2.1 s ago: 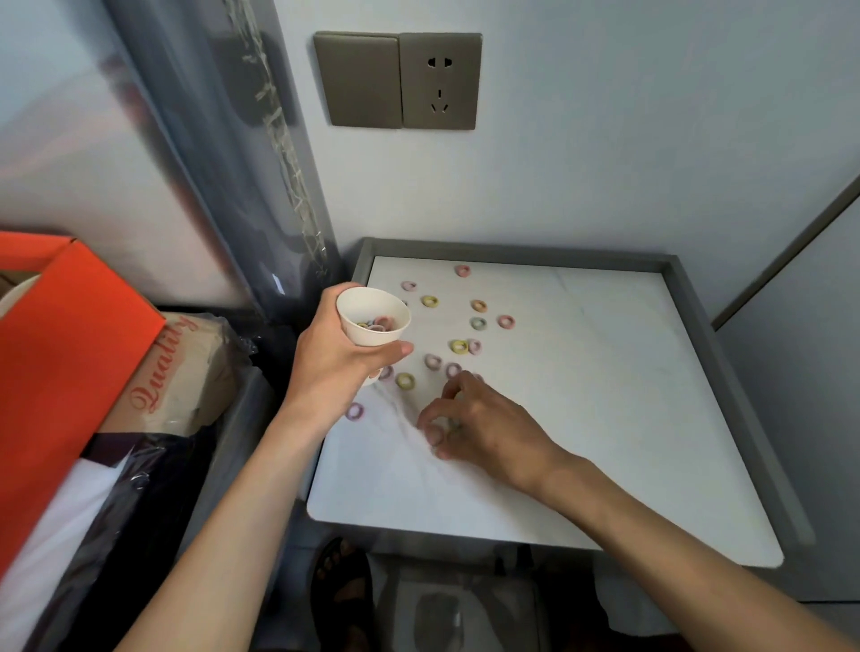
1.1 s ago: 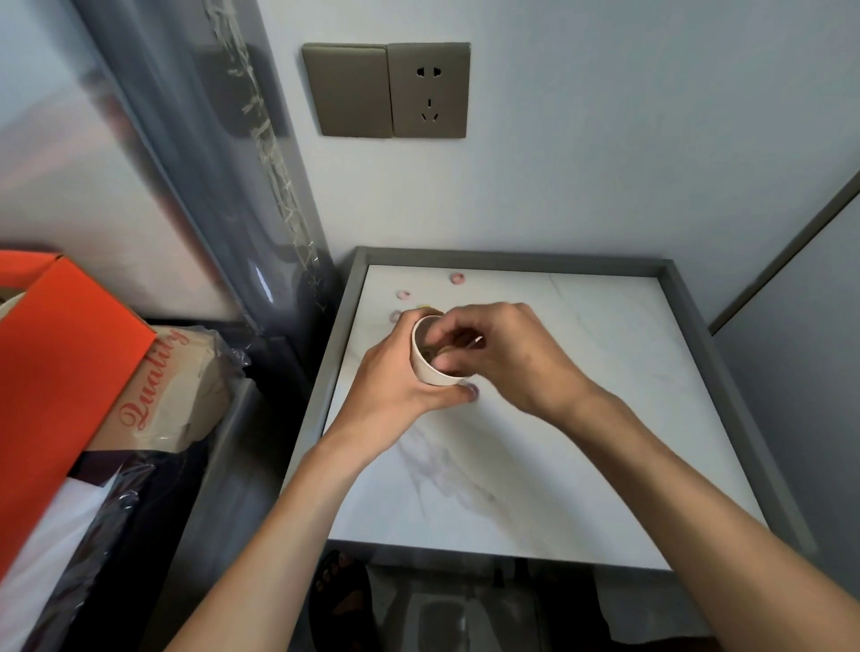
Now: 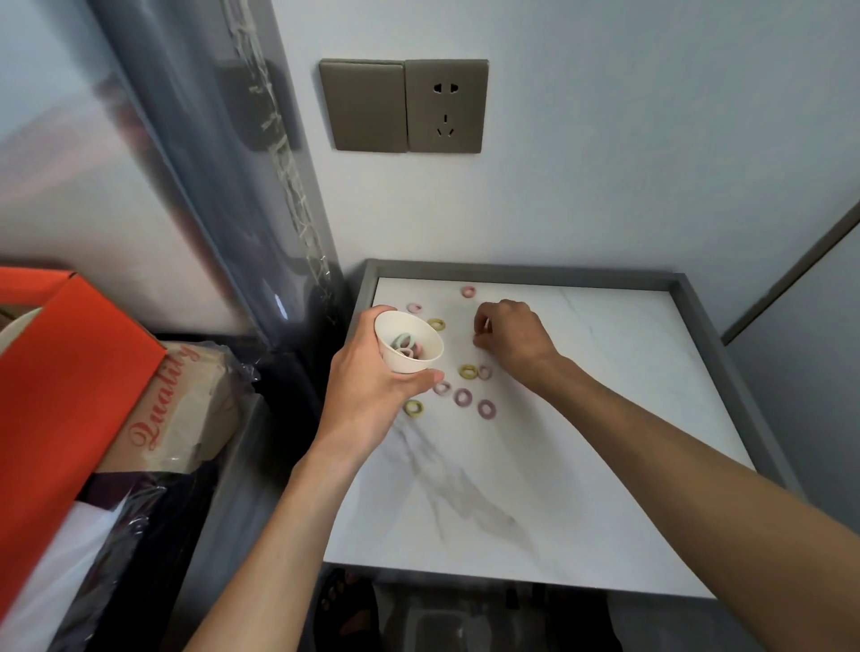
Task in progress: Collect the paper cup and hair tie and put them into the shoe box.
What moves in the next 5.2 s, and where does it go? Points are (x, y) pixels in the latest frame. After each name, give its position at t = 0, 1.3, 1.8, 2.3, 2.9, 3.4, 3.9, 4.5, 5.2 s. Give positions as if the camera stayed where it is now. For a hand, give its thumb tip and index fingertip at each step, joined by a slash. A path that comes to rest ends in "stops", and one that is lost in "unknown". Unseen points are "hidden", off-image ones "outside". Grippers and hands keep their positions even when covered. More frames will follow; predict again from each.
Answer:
white paper cup: (407, 345) (352, 331) (346, 332) (358, 339) (376, 340) (378, 342) (390, 346) (398, 355) (403, 360)
pale pink hair tie: (484, 372) (484, 372) (484, 372) (484, 372) (484, 372) (487, 380) (490, 389) (477, 369) (469, 339)
purple hair tie: (486, 409) (486, 409) (486, 409) (486, 409) (486, 409) (486, 399) (469, 405) (469, 405) (461, 351)
left hand: (442, 378)/(404, 318) (392, 355)/(344, 305) (384, 354)/(337, 306) (396, 364)/(351, 314) (412, 371)/(367, 312) (415, 372)/(371, 316) (424, 378)/(382, 320) (430, 389)/(393, 329) (445, 396)/(408, 335)
right hand: (483, 337)/(482, 331) (430, 316)/(446, 289) (418, 317)/(406, 307) (453, 332)/(443, 335) (416, 298)/(395, 290) (484, 411)/(467, 383) (495, 391)/(488, 391) (479, 377)/(476, 380) (456, 350)/(463, 351)

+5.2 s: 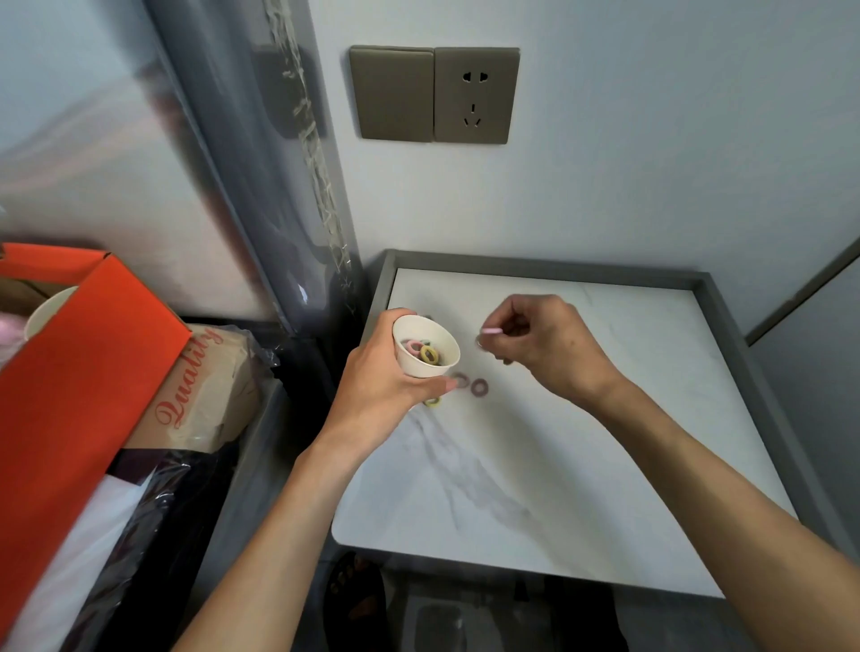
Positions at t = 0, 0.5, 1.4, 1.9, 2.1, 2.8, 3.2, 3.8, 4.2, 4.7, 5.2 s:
white paper cup: (425, 350) (414, 343) (362, 342) (356, 338) (338, 333) (338, 336) (351, 342) (365, 348) (386, 355) (398, 365) (390, 352)
purple hair tie: (380, 430) (380, 430) (380, 430) (380, 430) (380, 430) (412, 411) (431, 400) (437, 428) (438, 327) hidden hidden
left hand: (465, 387)/(430, 325) (450, 381)/(414, 315) (398, 371)/(356, 313) (395, 368)/(351, 306) (377, 362)/(330, 304) (376, 361)/(329, 307) (387, 370)/(342, 313) (400, 379)/(359, 319) (418, 395)/(386, 328) (437, 405)/(413, 330) (435, 405)/(394, 302)
right hand: (477, 341)/(484, 343) (473, 329)/(461, 324) (458, 385)/(448, 388) (346, 319)/(335, 310) (398, 292)/(391, 288) (396, 420)/(390, 408) (432, 414)/(430, 392) (453, 423)/(441, 429) (430, 342)/(430, 340) (408, 374)/(395, 382) (388, 339)/(357, 343)

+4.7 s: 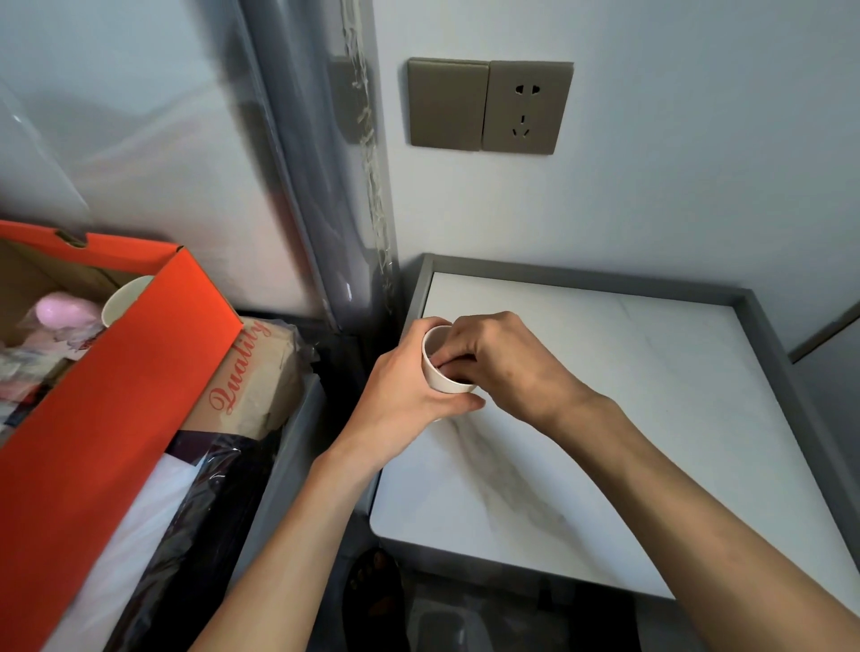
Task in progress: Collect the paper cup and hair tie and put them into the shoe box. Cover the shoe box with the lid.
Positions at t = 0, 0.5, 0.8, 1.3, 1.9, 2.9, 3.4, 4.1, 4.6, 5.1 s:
white paper cup: (443, 366) (448, 350) (367, 353) outside outside (30, 381) outside hidden hidden hidden
orange shoe box with hinged lid: (94, 390) (94, 390) (94, 390) (94, 390) (94, 390) (94, 390) (48, 427) outside outside outside
left hand: (480, 406)/(459, 332) (493, 404)/(452, 304) (435, 428)/(377, 285) outside outside outside outside outside outside outside/(25, 416)
right hand: (453, 375)/(439, 382) (448, 339)/(420, 341) (365, 323)/(320, 323) (93, 227)/(86, 291) (35, 260)/(35, 292) (36, 365)/(84, 351) outside/(1, 447) outside outside/(57, 439) (192, 506)/(226, 512)

